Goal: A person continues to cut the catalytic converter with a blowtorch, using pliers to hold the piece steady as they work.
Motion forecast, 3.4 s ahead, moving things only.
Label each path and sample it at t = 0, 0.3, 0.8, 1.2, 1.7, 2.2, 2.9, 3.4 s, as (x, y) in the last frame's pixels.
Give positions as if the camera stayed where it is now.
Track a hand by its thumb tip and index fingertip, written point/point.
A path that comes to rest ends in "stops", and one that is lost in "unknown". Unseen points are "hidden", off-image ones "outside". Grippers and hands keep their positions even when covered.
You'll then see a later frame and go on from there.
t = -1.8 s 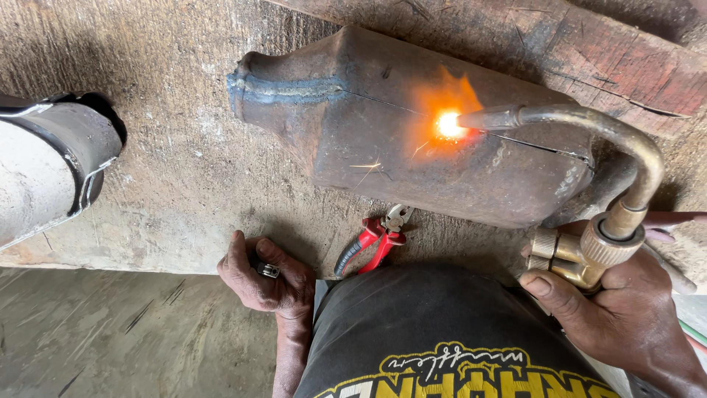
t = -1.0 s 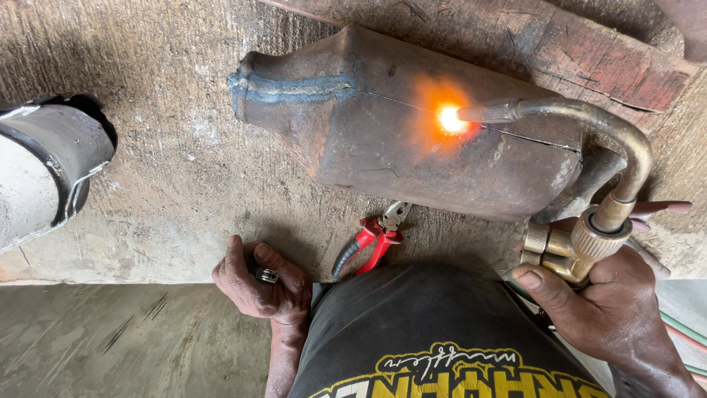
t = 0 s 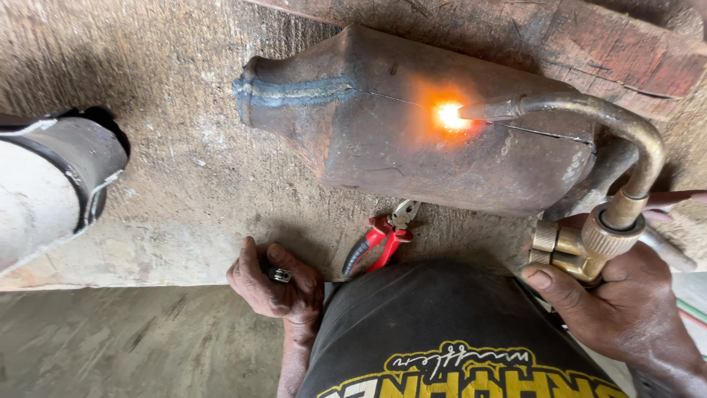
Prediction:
brass blowtorch: (631, 199) (627, 201) (608, 199) (599, 201) (601, 201) (599, 199) stops
right hand: (538, 271)/(531, 244) (537, 279)/(530, 259) (527, 272)/(519, 260) (523, 274)/(516, 247) (522, 273)/(518, 249) (521, 272)/(513, 259) (523, 269)/(515, 257) (521, 269)/(514, 251)

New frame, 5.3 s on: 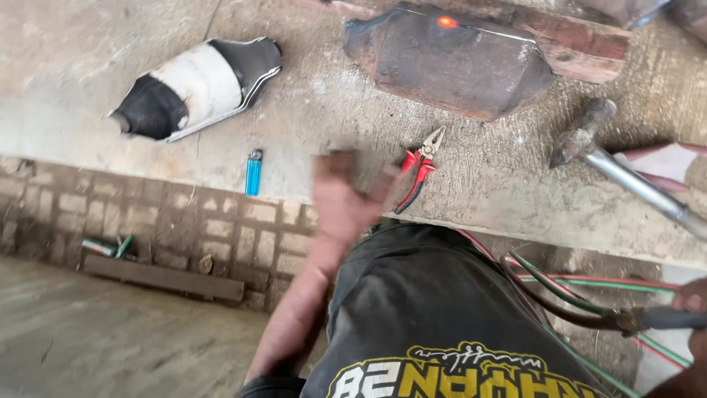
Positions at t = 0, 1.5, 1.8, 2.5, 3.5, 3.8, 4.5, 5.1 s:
brass blowtorch: (674, 320) hidden (559, 370) (538, 299) (559, 140) (546, 152) (507, 161) (499, 157)
red-handled pliers: (419, 164) (286, 18) (302, 25) (315, 34) (316, 53) stops
rusty catalytic converter: (453, 62) (453, 62) (453, 62) (452, 68) (444, 85) (443, 88) (448, 93) (448, 94)
left hand: (395, 168)/(365, 151) (235, 17)/(269, 37) (258, 21)/(293, 33) (285, 40)/(317, 34) (298, 35)/(298, 29) (303, 42)/(293, 29) (316, 47)/(296, 31) (315, 45)/(288, 31)

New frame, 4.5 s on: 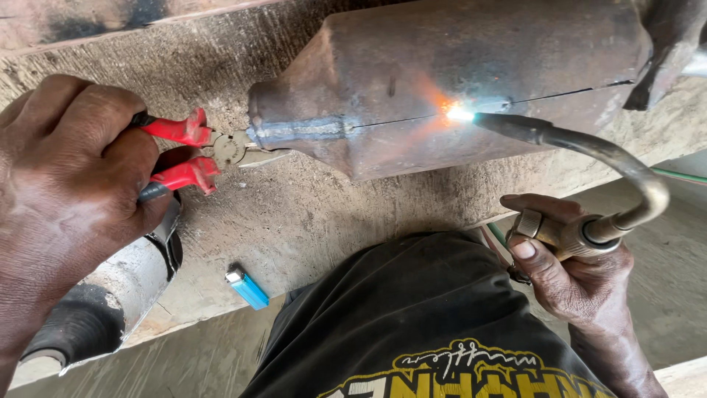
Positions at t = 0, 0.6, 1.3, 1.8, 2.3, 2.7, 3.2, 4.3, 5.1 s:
brass blowtorch: (624, 221) (608, 215) stops
left hand: (191, 142)/(134, 148) (183, 136)/(121, 157) (180, 127)/(120, 158) (180, 136)/(120, 156) (176, 130)/(127, 156) (174, 129)/(121, 163) (183, 133)/(126, 162) (193, 132)/(122, 165) (165, 139)/(126, 158)
right hand: (519, 241)/(516, 203) (507, 235)/(506, 201) (507, 233)/(503, 199) (508, 234)/(504, 201) stops

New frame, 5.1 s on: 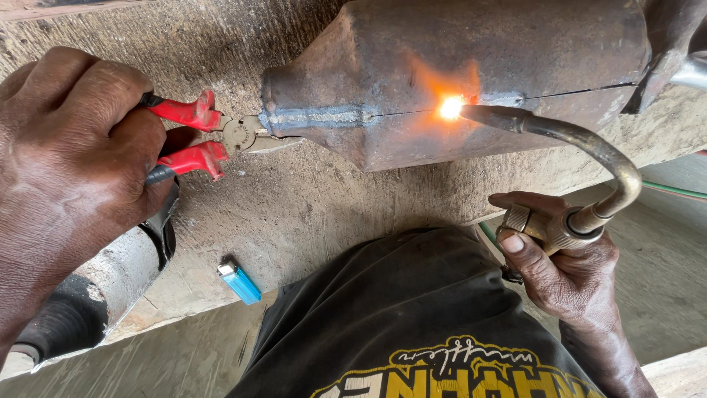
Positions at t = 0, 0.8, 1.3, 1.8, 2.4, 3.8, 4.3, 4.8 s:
left hand: (171, 121)/(129, 138) (202, 117)/(126, 141) (208, 115)/(124, 142) (201, 111)/(124, 144) (206, 111)/(122, 143) (187, 108)/(126, 141) (190, 102)/(125, 142) (179, 108)/(125, 135)

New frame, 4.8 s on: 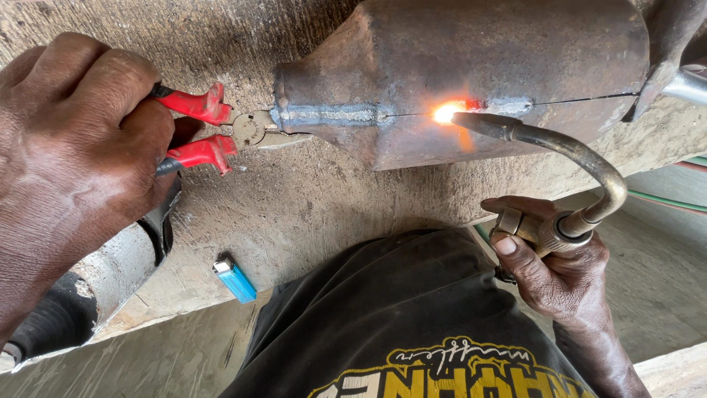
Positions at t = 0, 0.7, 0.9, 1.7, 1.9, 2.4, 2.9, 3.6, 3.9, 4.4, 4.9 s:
left hand: (187, 101)/(132, 126) (184, 93)/(131, 129) (189, 98)/(133, 124) (176, 92)/(129, 130) (190, 91)/(129, 130) (182, 92)/(124, 130) (189, 90)/(130, 128) (176, 93)/(127, 129) (166, 108)/(128, 132) (162, 102)/(135, 134) (170, 92)/(129, 128)

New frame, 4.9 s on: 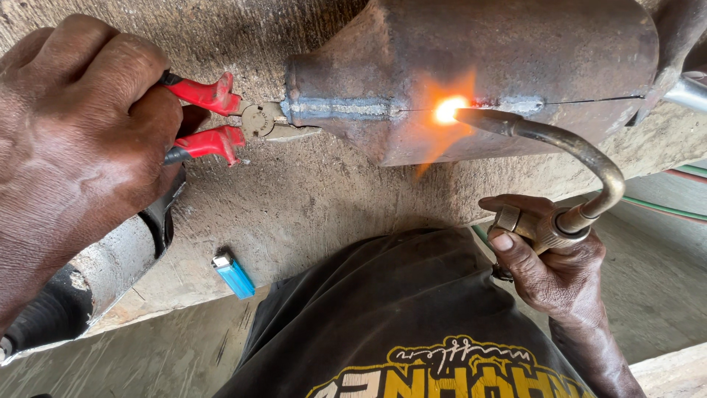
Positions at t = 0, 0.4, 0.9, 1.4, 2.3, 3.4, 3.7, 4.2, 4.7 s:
left hand: (179, 81)/(136, 116) (192, 81)/(139, 112) (176, 78)/(134, 113) (181, 76)/(136, 115) (222, 88)/(137, 112) (151, 99)/(136, 118) (173, 85)/(130, 121) (169, 105)/(127, 123) (166, 114)/(132, 120)

